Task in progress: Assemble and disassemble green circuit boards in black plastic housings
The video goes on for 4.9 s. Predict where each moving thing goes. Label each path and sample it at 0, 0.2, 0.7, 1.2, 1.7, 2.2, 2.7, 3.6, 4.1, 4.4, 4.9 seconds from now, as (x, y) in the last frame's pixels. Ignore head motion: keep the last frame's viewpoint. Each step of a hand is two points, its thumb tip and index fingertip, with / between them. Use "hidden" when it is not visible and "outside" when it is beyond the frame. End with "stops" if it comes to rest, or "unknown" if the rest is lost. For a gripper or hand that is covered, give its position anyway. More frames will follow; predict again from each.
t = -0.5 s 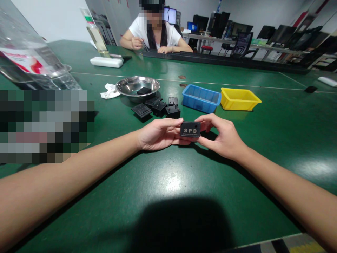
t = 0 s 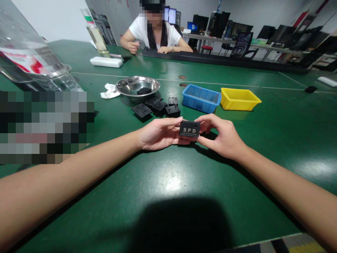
right hand: (198, 136)/(194, 126) (199, 137)/(193, 125) (209, 125)/(204, 121) (203, 127)/(202, 125) (203, 129)/(200, 126) (202, 130)/(200, 126) (202, 130)/(199, 126) (203, 125)/(199, 125) (202, 126)/(200, 125) (202, 126)/(201, 125) (202, 126)/(203, 127)

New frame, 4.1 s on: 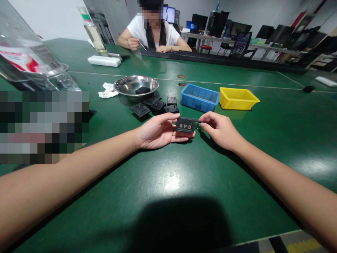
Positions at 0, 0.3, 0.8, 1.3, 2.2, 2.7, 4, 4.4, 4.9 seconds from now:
right hand: (201, 125)/(199, 124) (201, 125)/(200, 124) (201, 125)/(202, 127) (199, 127)/(203, 129) (199, 128)/(204, 130) (199, 132)/(198, 126) (198, 130)/(195, 124) stops

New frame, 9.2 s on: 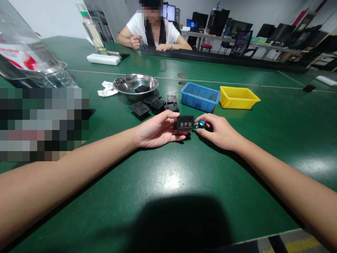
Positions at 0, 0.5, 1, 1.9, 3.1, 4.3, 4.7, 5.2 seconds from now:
black plastic SPD housing: (185, 123) (185, 123) (184, 125) (183, 125) (185, 124) (181, 123) (180, 124) (178, 126)
left hand: (180, 115)/(189, 121) (180, 116)/(187, 122) (179, 115)/(188, 122) (180, 113)/(191, 125) (180, 114)/(191, 122) (183, 134)/(188, 117) (179, 130)/(186, 118) (188, 135)/(191, 118)

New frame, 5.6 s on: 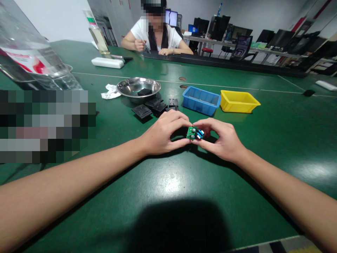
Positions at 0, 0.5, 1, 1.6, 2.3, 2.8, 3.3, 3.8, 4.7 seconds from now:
small green circuit board: (195, 134) (195, 132) (194, 129) (194, 130) (196, 130) (195, 128) stops
left hand: (191, 140)/(192, 130) (191, 137)/(192, 128) (189, 134)/(191, 125) (189, 135)/(191, 126) (190, 136)/(191, 130) (189, 132)/(186, 132) (187, 129)/(183, 132) (187, 129)/(184, 131) (186, 133)/(185, 130)
right hand: (192, 142)/(191, 129) (193, 141)/(194, 125) (196, 137)/(196, 125) (197, 137)/(196, 126) (196, 137)/(198, 129) (196, 138)/(196, 122) (197, 136)/(199, 128) (197, 136)/(198, 128) (198, 133)/(199, 125)

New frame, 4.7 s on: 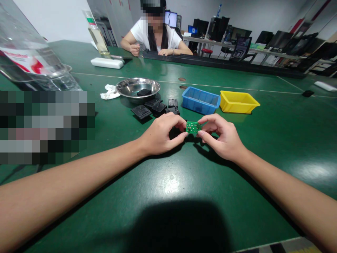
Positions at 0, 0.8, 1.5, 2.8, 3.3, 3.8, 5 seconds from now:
left hand: (186, 133)/(185, 131) (186, 131)/(183, 133) (186, 131)/(184, 133) (188, 133)/(184, 132) (188, 134)/(183, 134) (187, 134)/(181, 135) (190, 134)/(189, 124)
right hand: (197, 134)/(199, 125) (197, 136)/(198, 126) (197, 136)/(197, 126) (196, 137)/(197, 127) (196, 138)/(199, 136) (192, 141)/(193, 129) (194, 137)/(196, 124)

